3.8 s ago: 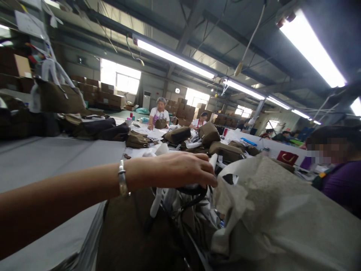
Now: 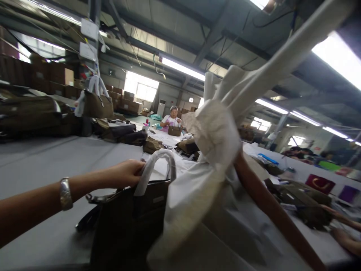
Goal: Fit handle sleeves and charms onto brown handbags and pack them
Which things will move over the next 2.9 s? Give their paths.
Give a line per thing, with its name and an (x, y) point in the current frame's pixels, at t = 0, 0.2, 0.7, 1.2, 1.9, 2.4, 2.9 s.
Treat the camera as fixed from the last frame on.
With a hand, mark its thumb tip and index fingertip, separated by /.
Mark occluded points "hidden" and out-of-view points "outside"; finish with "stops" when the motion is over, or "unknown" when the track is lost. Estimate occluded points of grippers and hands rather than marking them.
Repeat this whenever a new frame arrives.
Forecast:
brown handbag with white-wrapped handles: (133, 222) (141, 220) (149, 207) (137, 242) (165, 256) (169, 249) (170, 249)
crumpled beige packing paper: hidden (193, 159) (186, 165) (172, 179) stops
folded dark shoulder strap: (87, 221) (87, 221) (87, 221) (87, 221) (127, 256) (138, 231) (155, 197)
left hand: (146, 179)/(143, 182) (140, 190)/(140, 195) (140, 193)/(144, 199) (151, 188)/(150, 194) outside/(137, 232) unknown

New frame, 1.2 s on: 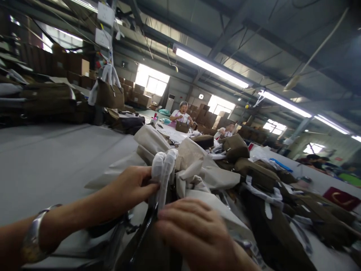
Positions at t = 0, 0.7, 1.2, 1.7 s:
brown handbag with white-wrapped handles: (144, 245) (170, 259) (177, 255) (179, 258)
folded dark shoulder strap: (104, 228) (131, 250) (146, 232) (171, 200)
left hand: (161, 186)/(159, 191) outside/(142, 226) unknown
right hand: (174, 224)/(161, 211) outside (192, 266)/outside (189, 269)/(198, 239)

